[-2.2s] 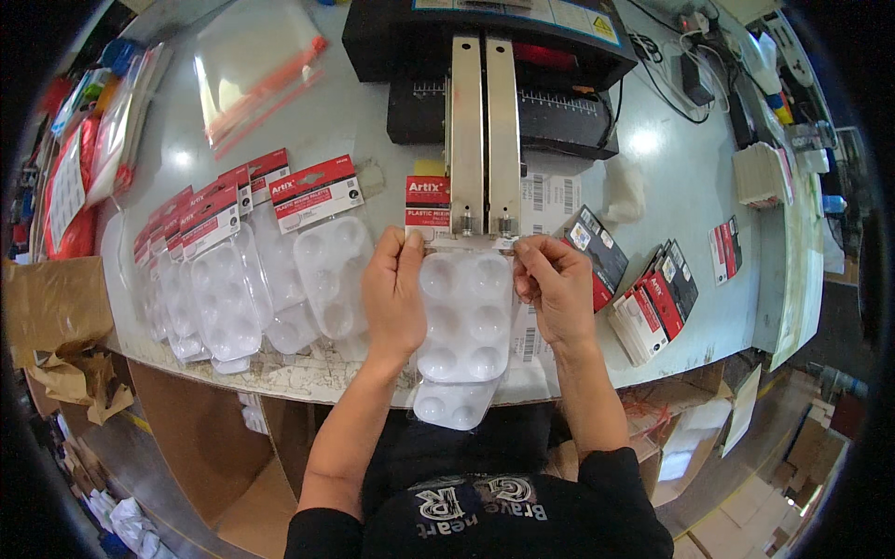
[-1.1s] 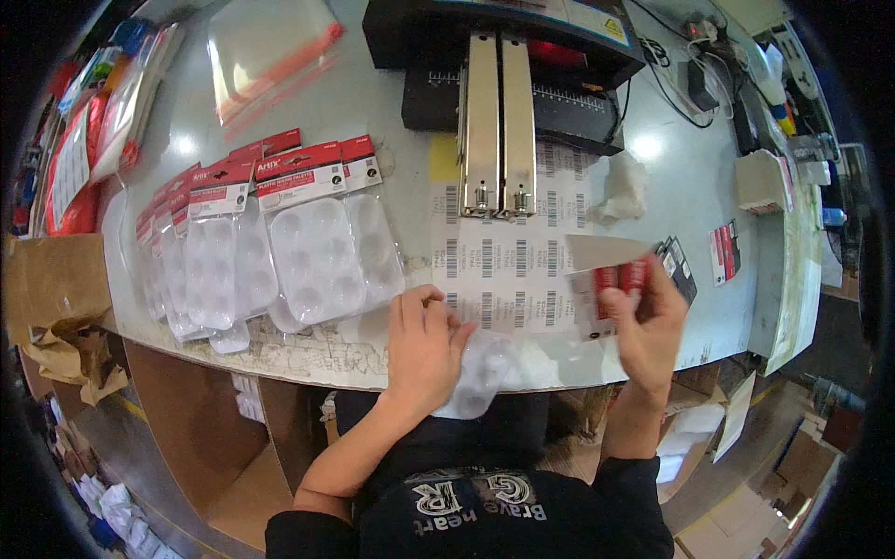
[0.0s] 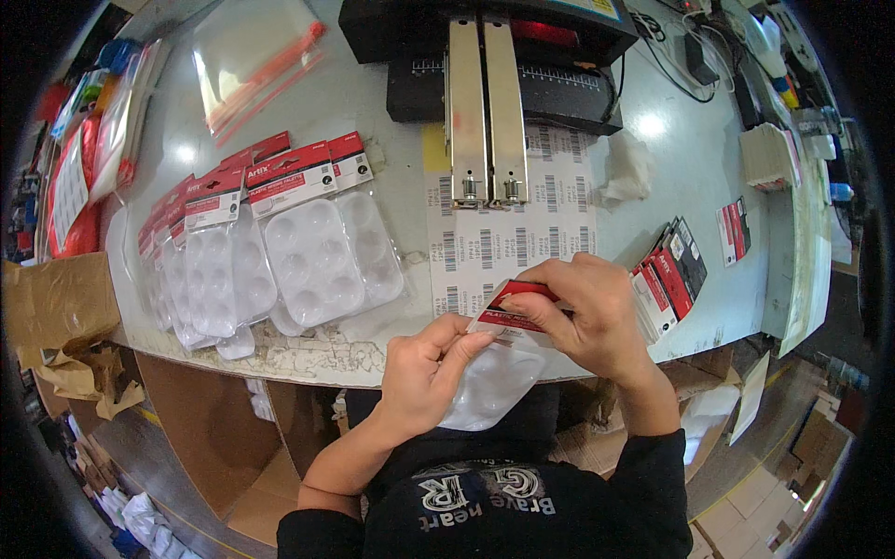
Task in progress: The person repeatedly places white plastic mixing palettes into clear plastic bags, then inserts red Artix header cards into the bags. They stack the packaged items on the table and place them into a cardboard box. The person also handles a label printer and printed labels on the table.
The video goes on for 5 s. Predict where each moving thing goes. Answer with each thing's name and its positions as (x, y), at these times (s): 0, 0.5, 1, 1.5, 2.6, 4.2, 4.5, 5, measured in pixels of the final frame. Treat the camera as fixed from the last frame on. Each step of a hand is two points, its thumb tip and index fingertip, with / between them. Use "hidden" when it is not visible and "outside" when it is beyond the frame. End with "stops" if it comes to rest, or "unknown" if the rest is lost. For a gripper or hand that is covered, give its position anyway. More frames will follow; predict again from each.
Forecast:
white palette in clear bag: (491, 380) (489, 375) (463, 357) (463, 357) (337, 241) hidden hidden hidden
red Artix header card: (515, 310) (512, 303) (471, 263) (468, 269) (316, 167) hidden hidden hidden
stack of packaged white palettes: (245, 259) (245, 259) (245, 259) (245, 259) (244, 246) (306, 221) (342, 245) (373, 279)
left hand: (485, 335)/(482, 335) (463, 321)/(460, 326) (414, 292)/(423, 304) (411, 291)/(420, 297) (237, 251)/(191, 229) (286, 276)/(249, 222) (321, 331)/(280, 238) (360, 407)/(285, 272)
right hand: (510, 307)/(522, 290) (528, 274)/(548, 269) (533, 304)/(524, 311) (526, 312)/(520, 319) (367, 218)/(400, 205) (307, 262)/(342, 203) (354, 331)/(368, 237) (390, 372)/(398, 253)

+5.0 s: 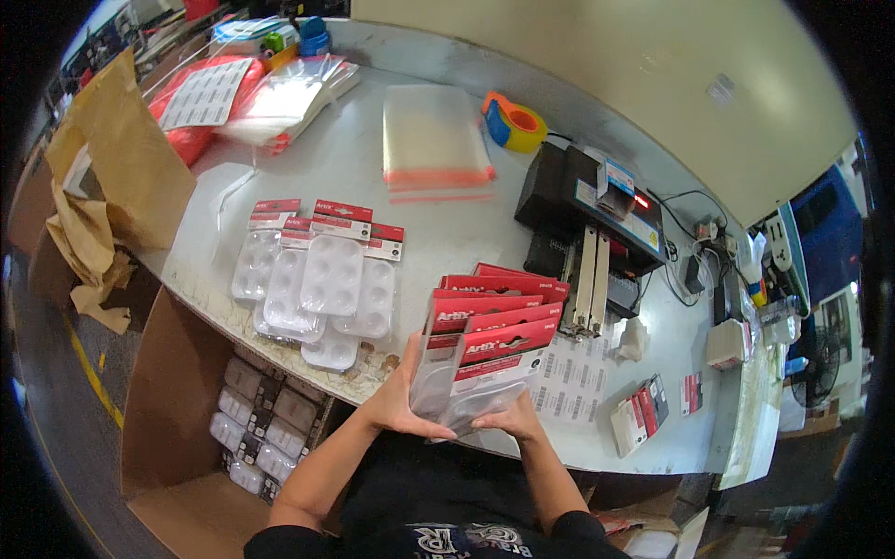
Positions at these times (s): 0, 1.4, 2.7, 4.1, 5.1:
stack of packaged white palettes: (480, 356) (510, 336) (501, 336) (470, 312) (398, 372)
left hand: (447, 438)/(431, 322) (408, 325)/(377, 263) (328, 297)/(270, 267) (431, 406)/(395, 275) (400, 425)/(417, 386)
right hand: (464, 424)/(491, 349) (477, 395)/(507, 335) (467, 395)/(502, 343) (464, 398)/(473, 324) (462, 451)/(489, 369)

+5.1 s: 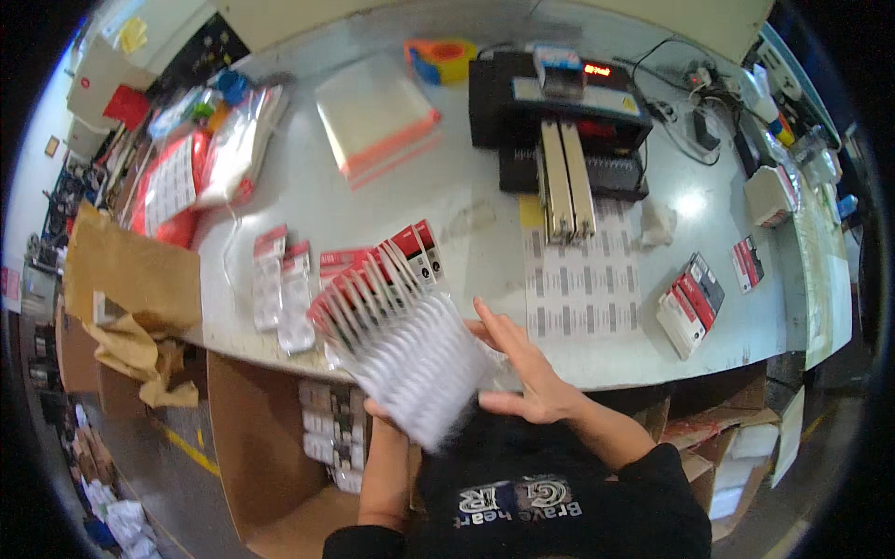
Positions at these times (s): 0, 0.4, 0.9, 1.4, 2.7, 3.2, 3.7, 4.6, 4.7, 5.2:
stack of packaged white palettes: (401, 342) (422, 404) (433, 411) (445, 397) (444, 382) (460, 362) (417, 387) (354, 412) (354, 415) (357, 422)
packaged white palette with red header: hidden hidden hidden hidden hidden hidden (473, 265) (324, 282) stops
left hand: (423, 392)/(432, 348) (413, 417)/(428, 379) (410, 422)/(424, 380) (411, 425)/(424, 380) (430, 418)/(442, 367) (441, 437)/(443, 341) (430, 438)/(425, 373) (393, 438)/(391, 388) (395, 440)/(392, 390) (398, 449)/(395, 401)
right hand: (476, 405)/(482, 311) (486, 407)/(493, 384) (499, 411)/(472, 409) (489, 427)/(484, 411) (476, 441)/(449, 427) (514, 407)/(501, 350) (448, 303)/(431, 288) (392, 485)/(383, 460) (397, 483)/(388, 460) (397, 491)/(388, 449)

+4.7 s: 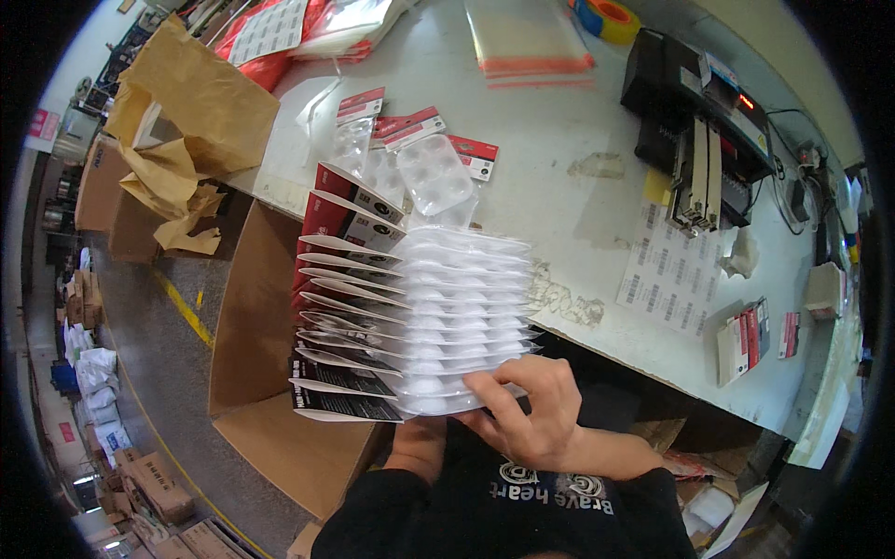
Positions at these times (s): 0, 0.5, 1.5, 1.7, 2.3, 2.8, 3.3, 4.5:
stack of packaged white palettes: (420, 313) (420, 321) (423, 364) (427, 371) (587, 280) (385, 252) (318, 285) (524, 358)
clear plastic bag with red strip: (529, 38) (529, 38) (529, 38) (529, 38) (529, 38) (529, 38) (529, 47) (564, 226)
left hand: (442, 355)/(449, 302) (441, 367)/(446, 316) (453, 347)/(457, 294) (461, 343)/(464, 288) (540, 334)/(522, 219) (417, 287)/(436, 233) (368, 324)/(377, 295) (499, 412)/(504, 318)
right hand: (466, 404)/(476, 374) (465, 413)/(485, 360) (459, 450)/(506, 318) (465, 443)/(513, 318) (554, 332)/(604, 216) (479, 237)/(477, 190) (529, 110)/(533, 89) (579, 261)/(582, 258)

